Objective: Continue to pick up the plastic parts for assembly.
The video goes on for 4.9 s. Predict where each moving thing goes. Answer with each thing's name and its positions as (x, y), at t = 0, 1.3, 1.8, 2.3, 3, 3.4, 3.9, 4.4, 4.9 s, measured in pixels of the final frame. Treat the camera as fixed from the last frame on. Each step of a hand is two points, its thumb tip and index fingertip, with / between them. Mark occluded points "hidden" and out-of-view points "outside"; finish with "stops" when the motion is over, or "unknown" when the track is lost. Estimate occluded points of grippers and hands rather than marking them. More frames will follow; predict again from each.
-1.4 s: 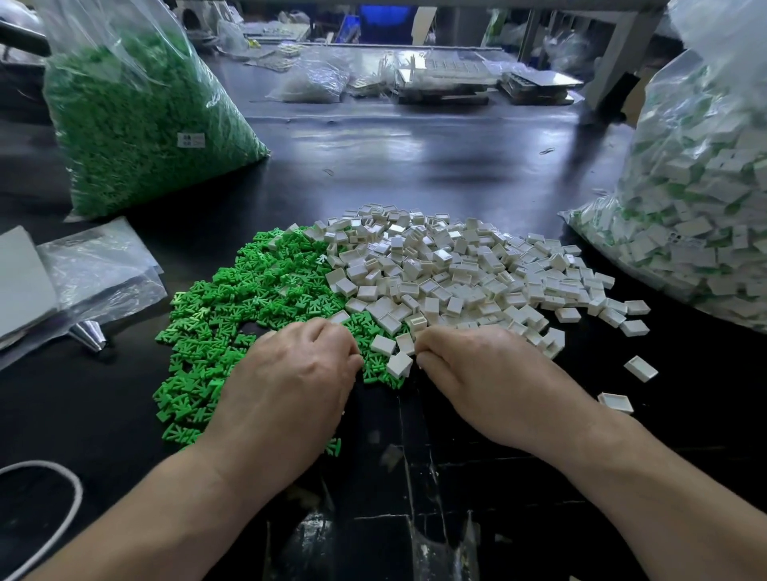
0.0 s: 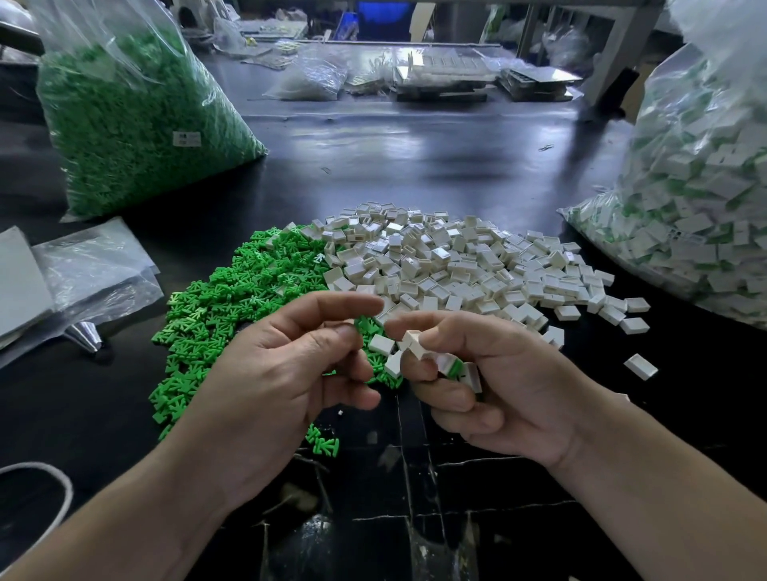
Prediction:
bunch of assembled white-and-green parts: (458, 370) (438, 380) hidden hidden hidden hidden (446, 359) (470, 354) (459, 365)
white plastic housing: (413, 344) (391, 337) (387, 339) (386, 338) hidden hidden (409, 314) (458, 316) hidden
green plastic clip: hidden (381, 337) (378, 340) (378, 338) hidden hidden (398, 313) (447, 321) hidden
left hand: (356, 337)/(382, 311) (368, 334)/(368, 339) (368, 329)/(371, 338) (375, 328)/(411, 309) (386, 341)/(407, 318) (387, 344)/(403, 326) (380, 323)/(409, 300) (357, 329)/(360, 305) (352, 336)/(366, 327)
right hand: (418, 349)/(384, 332) (392, 330)/(386, 353) (396, 333)/(385, 351) (395, 324)/(362, 343) (384, 329)/(364, 363) (385, 335)/(377, 368) (406, 304)/(405, 359) (454, 302)/(448, 307) (403, 350)/(393, 320)

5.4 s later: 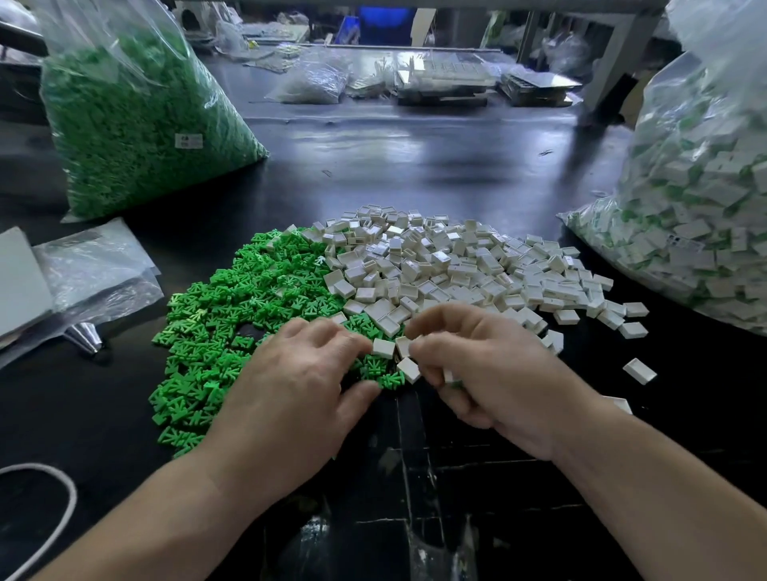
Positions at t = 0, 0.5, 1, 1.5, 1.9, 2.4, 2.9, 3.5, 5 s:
bunch of assembled white-and-green parts: (451, 376) (464, 373) (452, 380) (454, 387) (448, 387) (443, 388) (441, 392) hidden hidden
white plastic housing: (405, 347) (430, 341) (414, 338) (400, 344) (392, 343) (392, 340) (388, 339) hidden hidden
left hand: (379, 386)/(371, 347) (353, 327)/(356, 347) (360, 339)/(370, 321) (368, 339)/(373, 330) (367, 341)/(377, 335) (370, 331)/(380, 336) (367, 331)/(407, 320) (382, 337)/(400, 321) (382, 400)/(374, 368)
right hand: (409, 342)/(405, 336) (419, 352)/(397, 332) (405, 353)/(390, 334) (394, 352)/(397, 353) (399, 344)/(379, 349) (394, 337)/(379, 347) (399, 335)/(373, 354) (383, 336)/(357, 358) (398, 372)/(388, 341)

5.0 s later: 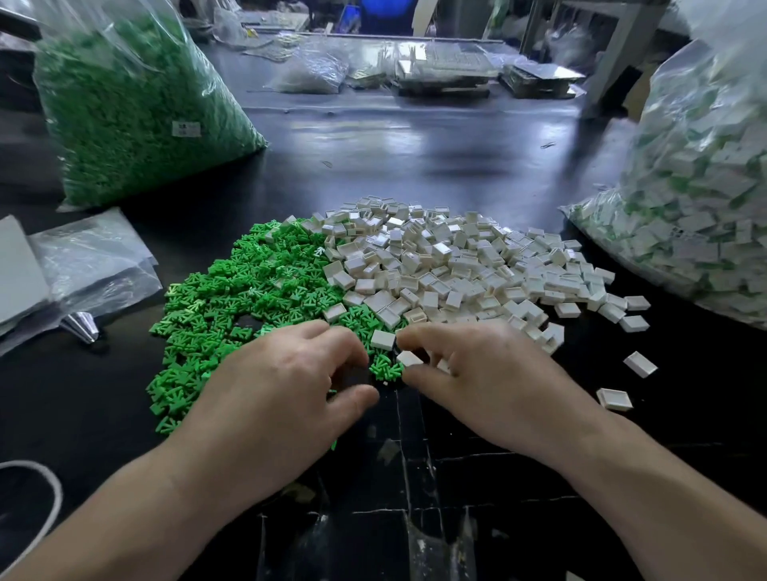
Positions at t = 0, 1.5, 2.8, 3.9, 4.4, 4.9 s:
bunch of assembled white-and-green parts: hidden (469, 374) (462, 366) (439, 385) (430, 393) hidden
white plastic housing: (410, 361) (417, 337) (422, 333) (389, 335) hidden hidden
green plastic clip: hidden (361, 324) (399, 338) (383, 336) hidden hidden
left hand: (382, 391)/(374, 360) (365, 335)/(369, 322) (391, 354)/(392, 338) (370, 338)/(381, 345) (387, 338)/(386, 356) (341, 288)/(423, 365)
right hand: (398, 364)/(388, 333) (421, 363)/(409, 344) (413, 327)/(401, 320) (393, 337)/(383, 350) (382, 333)/(379, 360) (314, 410)/(318, 432)

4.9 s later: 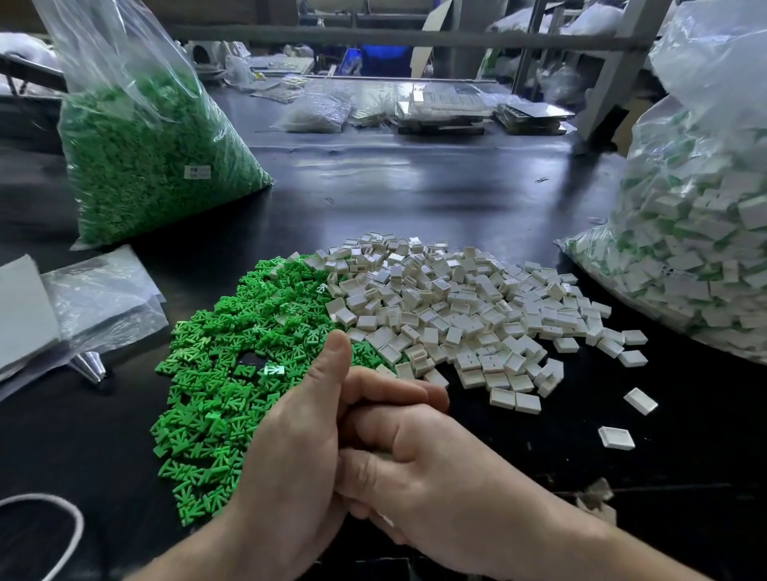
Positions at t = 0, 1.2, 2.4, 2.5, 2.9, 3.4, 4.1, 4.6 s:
bunch of assembled white-and-green parts: hidden (492, 403) (481, 411) (477, 411) (466, 423) (464, 441) (478, 445) (473, 447)
white plastic housing: hidden hidden (412, 370) (415, 366) (406, 374) (398, 374) (399, 386) hidden
green plastic clip: hidden hidden (392, 368) (393, 369) (389, 373) (389, 374) (391, 387) hidden
left hand: (343, 334)/(423, 407) (401, 433)/(407, 382) (387, 384)/(395, 367) (387, 385)/(395, 365) (388, 386)/(396, 372) (383, 372)/(404, 358) (392, 375)/(427, 379) (402, 382)/(422, 365)
right hand: (317, 455)/(321, 479) (436, 355)/(438, 370) (419, 375)/(412, 372) (415, 362)/(426, 381) (409, 361)/(404, 380) (400, 372)/(394, 403) (401, 385)/(372, 396) (396, 381)/(372, 392)

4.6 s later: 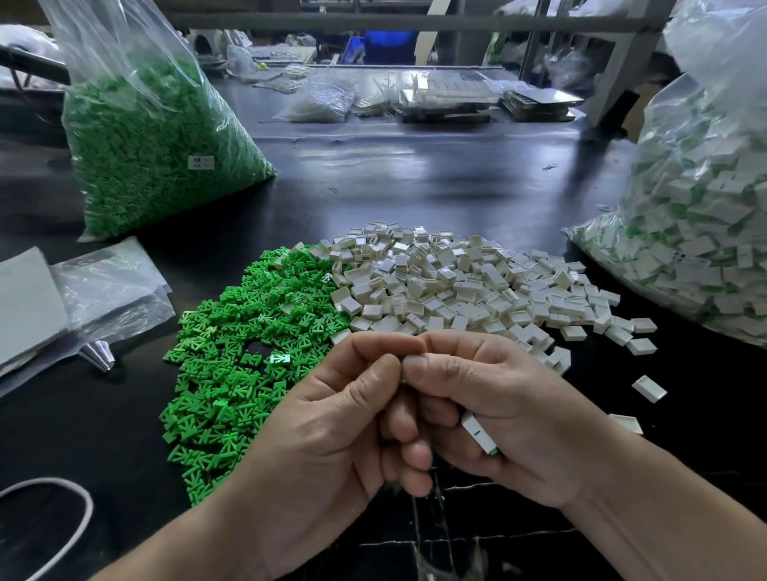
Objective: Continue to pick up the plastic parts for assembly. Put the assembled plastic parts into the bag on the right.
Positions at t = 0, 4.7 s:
right hand: (402, 368)/(378, 380) (417, 374)/(419, 371)

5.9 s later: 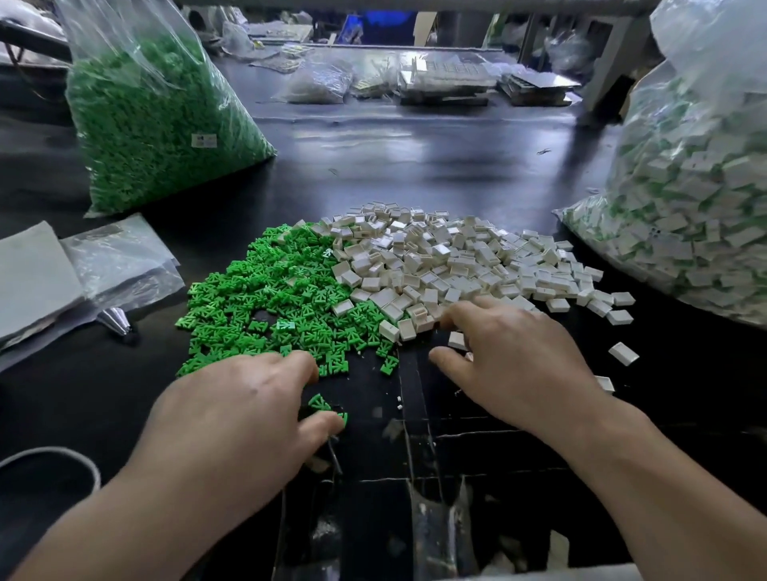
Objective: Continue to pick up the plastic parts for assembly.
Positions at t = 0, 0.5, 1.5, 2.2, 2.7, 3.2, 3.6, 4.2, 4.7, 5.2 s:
white plastic housing: hidden hidden hidden (387, 296) (396, 307) (401, 311) (394, 322) (389, 309) (403, 308) (418, 307)
green plastic clip: hidden hidden hidden (376, 292) (386, 308) (393, 311) (386, 322) hidden hidden hidden
left hand: (360, 399)/(327, 354) (404, 359)/(399, 331) (382, 322)/(393, 324) (368, 292)/(379, 290) (376, 305)/(388, 309) (389, 300)/(408, 297) (389, 303)/(411, 308) (385, 300)/(409, 293) (382, 305)/(406, 300) (383, 299)/(407, 299)
right hand: (421, 341)/(430, 313) (433, 322)/(436, 299) (416, 311)/(402, 294) (386, 301)/(374, 301) (398, 307)/(389, 304) (399, 305)/(394, 333) (395, 322)/(382, 339) (390, 304)/(355, 302) (388, 304)/(379, 329) (386, 302)/(391, 340)

